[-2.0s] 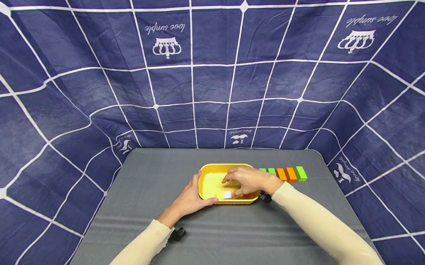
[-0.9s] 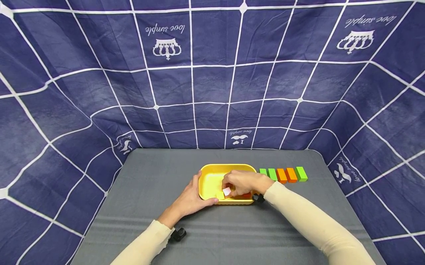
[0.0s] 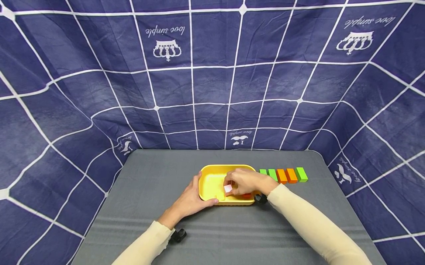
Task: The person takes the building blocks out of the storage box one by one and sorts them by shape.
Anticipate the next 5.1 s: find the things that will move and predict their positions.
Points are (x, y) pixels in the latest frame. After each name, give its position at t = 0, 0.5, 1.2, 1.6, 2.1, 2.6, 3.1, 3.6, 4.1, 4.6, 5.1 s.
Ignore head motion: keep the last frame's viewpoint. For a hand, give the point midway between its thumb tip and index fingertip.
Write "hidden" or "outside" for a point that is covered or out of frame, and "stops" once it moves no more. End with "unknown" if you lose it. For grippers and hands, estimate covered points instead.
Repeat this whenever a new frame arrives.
light pink cube block: (228, 189) (232, 186) (236, 184) (239, 184) (245, 185) (250, 184) (256, 184) (261, 184) (268, 185) (273, 187) (278, 188)
right hand: (227, 193) (230, 190) (232, 188) (236, 189) (242, 189) (247, 188) (254, 187) (260, 188) (268, 188) (273, 189) (277, 191)

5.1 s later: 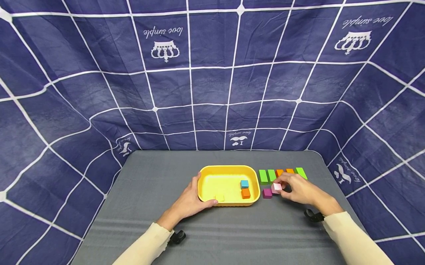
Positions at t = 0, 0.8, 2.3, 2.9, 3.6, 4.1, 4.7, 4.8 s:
right hand: (276, 191) (278, 194) (277, 194) (278, 192) (273, 186) (259, 184) (244, 183) (242, 184)

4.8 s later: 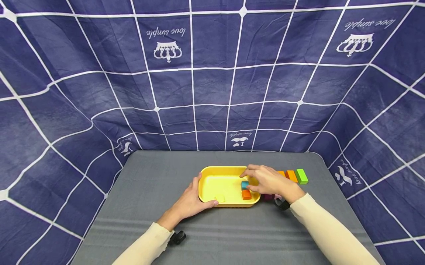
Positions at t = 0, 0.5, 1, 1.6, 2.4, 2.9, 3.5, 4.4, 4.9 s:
blue cube block: (245, 185) (245, 185) (244, 185) (244, 184) (242, 181) (241, 180) (245, 178) (257, 179) (265, 181)
right hand: (243, 185) (240, 188) (238, 189) (238, 186) (238, 183) (238, 182) (242, 181) (255, 181) (264, 182)

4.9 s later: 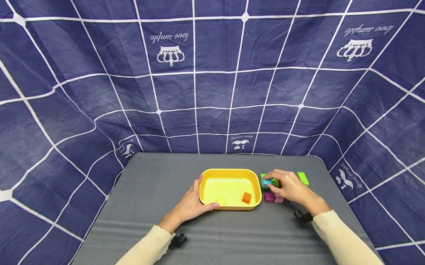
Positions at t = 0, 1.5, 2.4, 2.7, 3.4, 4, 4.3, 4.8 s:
blue cube block: (266, 183) (289, 192) (289, 198) stops
right hand: (265, 184) (289, 195) (288, 201) (288, 201) (285, 196) (273, 191) (262, 189) (249, 191)

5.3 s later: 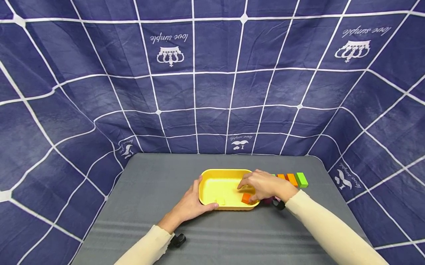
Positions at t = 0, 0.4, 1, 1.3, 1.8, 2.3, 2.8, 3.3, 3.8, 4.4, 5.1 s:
orange cube block: (246, 198) (246, 198) (246, 198) (246, 196) (246, 193) (250, 188) (257, 185) (268, 184) (281, 187) (292, 189) (298, 192)
right hand: (242, 198) (242, 201) (243, 203) (243, 201) (244, 196) (248, 191) (256, 188) (267, 188) (280, 190) (291, 192) (298, 196)

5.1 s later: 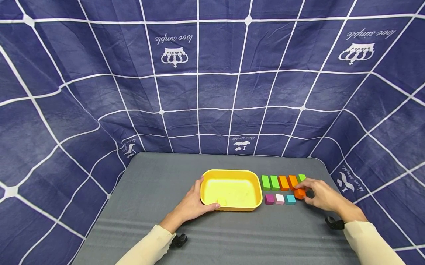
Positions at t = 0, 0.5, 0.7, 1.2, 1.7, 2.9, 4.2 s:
right hand: (299, 198) (300, 200) (300, 201) (300, 202) (299, 200) (254, 188) (222, 202)

